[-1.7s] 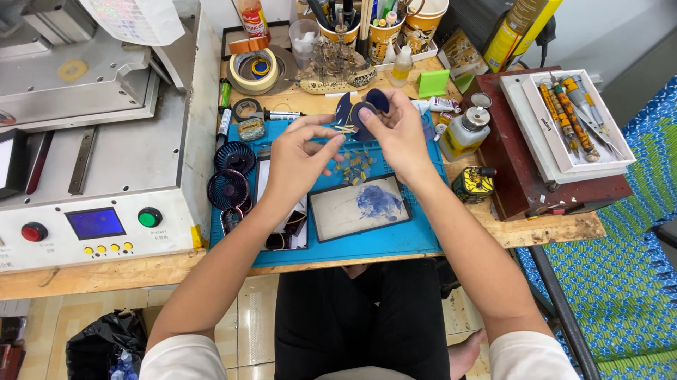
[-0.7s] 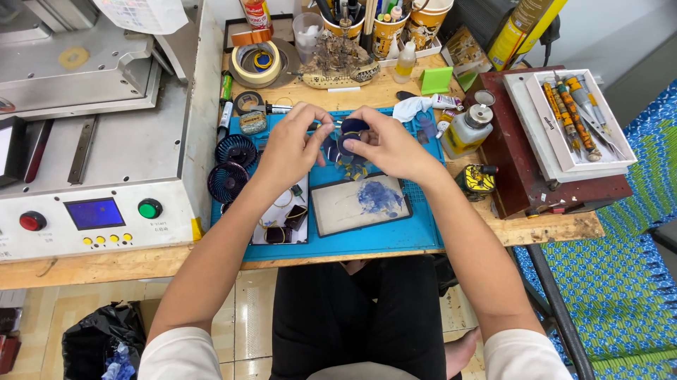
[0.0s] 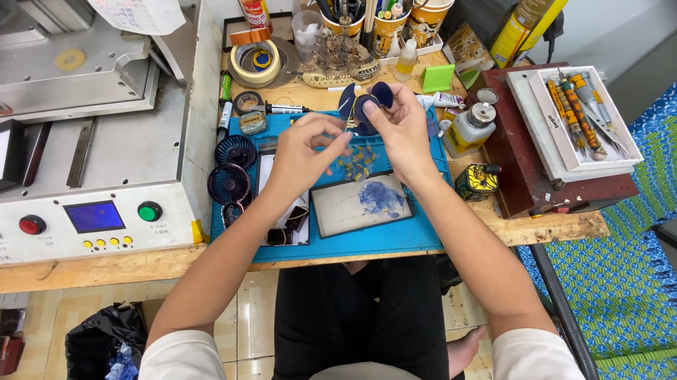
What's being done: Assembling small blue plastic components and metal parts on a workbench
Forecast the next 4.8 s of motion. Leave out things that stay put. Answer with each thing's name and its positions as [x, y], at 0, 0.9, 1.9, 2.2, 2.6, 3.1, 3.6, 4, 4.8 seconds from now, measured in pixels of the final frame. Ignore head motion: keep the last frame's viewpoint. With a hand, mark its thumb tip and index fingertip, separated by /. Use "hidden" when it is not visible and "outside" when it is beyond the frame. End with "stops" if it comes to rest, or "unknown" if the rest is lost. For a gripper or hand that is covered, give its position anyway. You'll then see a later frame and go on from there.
dark blue plastic fan blade: [365, 108] [359, 124] [358, 116] [354, 117] [310, 123] [272, 191] [275, 192] [278, 200] [278, 200]
small white cleaning cloth: [424, 101] [424, 101] [424, 101] [424, 101] [410, 106] [399, 108] [403, 110] [396, 103] [488, 99]
left hand: [345, 138]/[343, 141] [338, 131]/[339, 135] [329, 121]/[320, 112] [328, 116]/[328, 113] [299, 101]/[302, 104] [281, 174]/[282, 179] [286, 166]/[269, 170] [309, 144]/[298, 142] [330, 134]/[328, 134]
right hand: [369, 102]/[373, 90] [360, 116]/[357, 100] [355, 114]/[363, 97] [353, 117]/[360, 100] [411, 74]/[398, 70] [405, 114]/[405, 102] [408, 104]/[418, 99] [411, 92]/[419, 93] [500, 83]/[506, 81]

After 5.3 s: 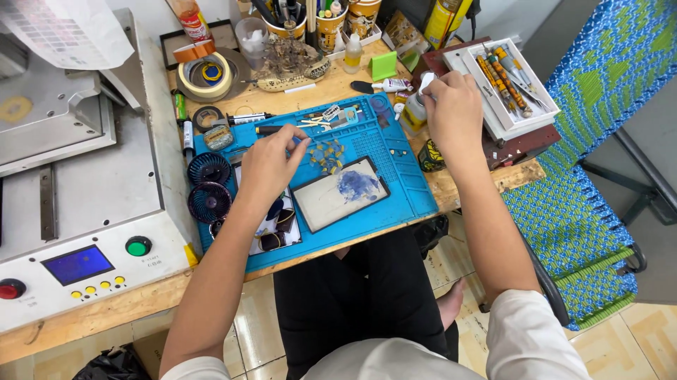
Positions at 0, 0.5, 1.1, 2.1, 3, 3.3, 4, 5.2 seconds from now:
small white cleaning cloth: [426, 82] [430, 85] [429, 85] [426, 94] [308, 135] [304, 130] [312, 130] [304, 134]
left hand: [306, 143]/[303, 142] [301, 146]/[303, 140] [335, 188]/[334, 153] [320, 184]/[310, 176] [299, 131]/[296, 123] [305, 131]/[296, 118] [314, 137]/[306, 120] [313, 136]/[304, 120]
right hand: [425, 97]/[429, 93] [431, 101]/[427, 96] [431, 97]/[427, 94] [428, 93]/[431, 89] [306, 122]/[309, 122] [305, 130]/[303, 122] [315, 117]/[311, 129] [309, 126]/[309, 123]

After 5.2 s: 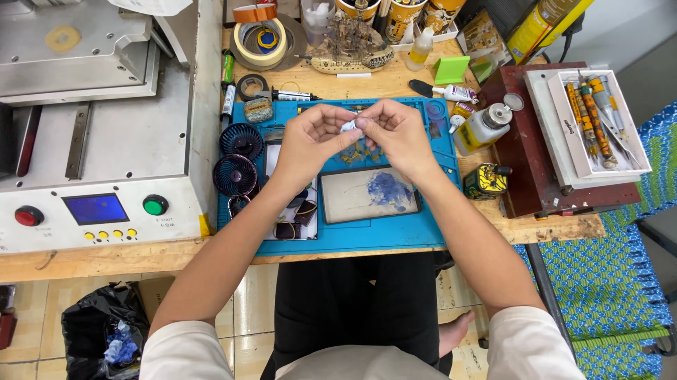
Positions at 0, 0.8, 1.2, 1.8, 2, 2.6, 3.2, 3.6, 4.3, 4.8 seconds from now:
small white cleaning cloth: [350, 127] [360, 128] [355, 124] [362, 128] [359, 120] [349, 128] [348, 132] [352, 127] [363, 119] [357, 130]
left hand: [360, 132]/[355, 112] [353, 123]/[348, 117] [358, 130]/[350, 110] [354, 130]/[351, 120] [355, 131]/[350, 121] [345, 123]/[348, 117] [344, 122]/[347, 125] [352, 132]/[350, 125] [350, 125]/[346, 121] [347, 135]/[346, 123]
right hand: [358, 119]/[358, 116] [373, 99]/[366, 123] [363, 110]/[363, 125] [370, 102]/[370, 129] [357, 118]/[359, 114] [350, 126]/[348, 111] [353, 123]/[350, 116] [355, 116]/[357, 120] [356, 121]/[354, 107] [354, 128]/[355, 116]

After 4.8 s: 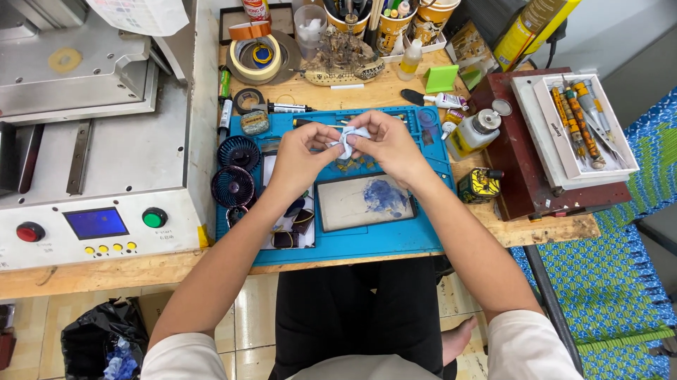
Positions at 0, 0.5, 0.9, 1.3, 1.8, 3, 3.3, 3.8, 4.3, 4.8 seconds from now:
right hand: [347, 138]/[348, 127] [345, 135]/[345, 124] [347, 139]/[344, 125] [348, 136]/[341, 124] [343, 143]/[340, 127] [347, 138]/[346, 134] [344, 141]/[344, 133] [348, 144]/[346, 134] [345, 139]/[347, 135] [347, 133]/[348, 143]

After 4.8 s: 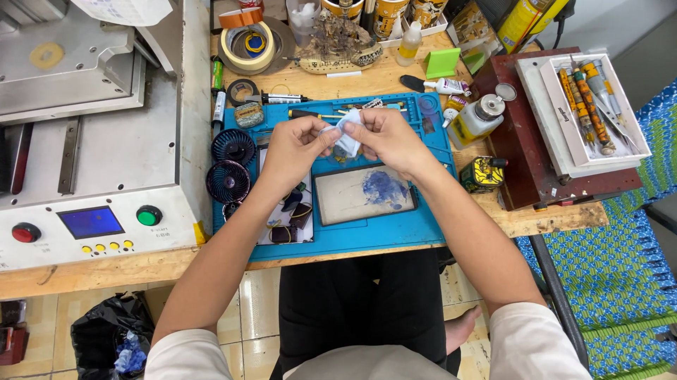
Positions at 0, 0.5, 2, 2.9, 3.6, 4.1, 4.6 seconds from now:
small white cleaning cloth: [348, 132] [342, 133] [336, 139] [337, 139] [341, 134] [346, 128] [346, 129]
left hand: [335, 130]/[335, 133] [347, 143]/[341, 137] [341, 135]/[339, 129] [339, 133]/[334, 130] [338, 136]/[339, 124] [336, 135]/[332, 125] [344, 134]/[338, 126]

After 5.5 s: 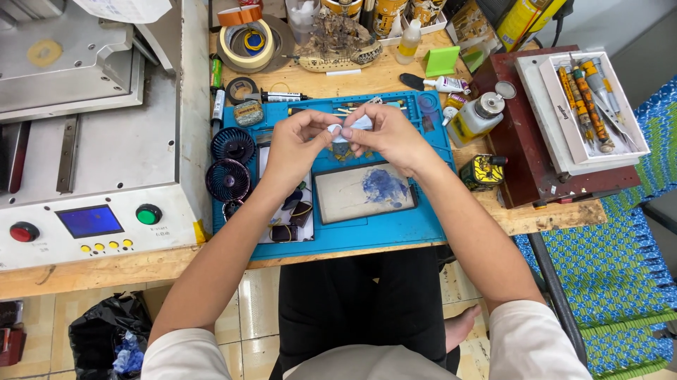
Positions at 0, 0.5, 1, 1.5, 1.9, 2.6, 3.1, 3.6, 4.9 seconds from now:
left hand: [336, 129]/[338, 118] [334, 130]/[338, 119] [337, 125]/[330, 124] [333, 129]/[335, 114] [340, 131]/[334, 122] [327, 128]/[331, 123] [345, 144]/[341, 127] [341, 134]/[337, 130] [342, 129]/[340, 119]
right hand: [342, 132]/[342, 124] [342, 135]/[339, 128] [344, 140]/[342, 127] [343, 138]/[341, 129] [344, 125]/[344, 125] [347, 129]/[345, 119] [345, 129]/[347, 131] [349, 120]/[348, 130] [345, 134]/[343, 121]

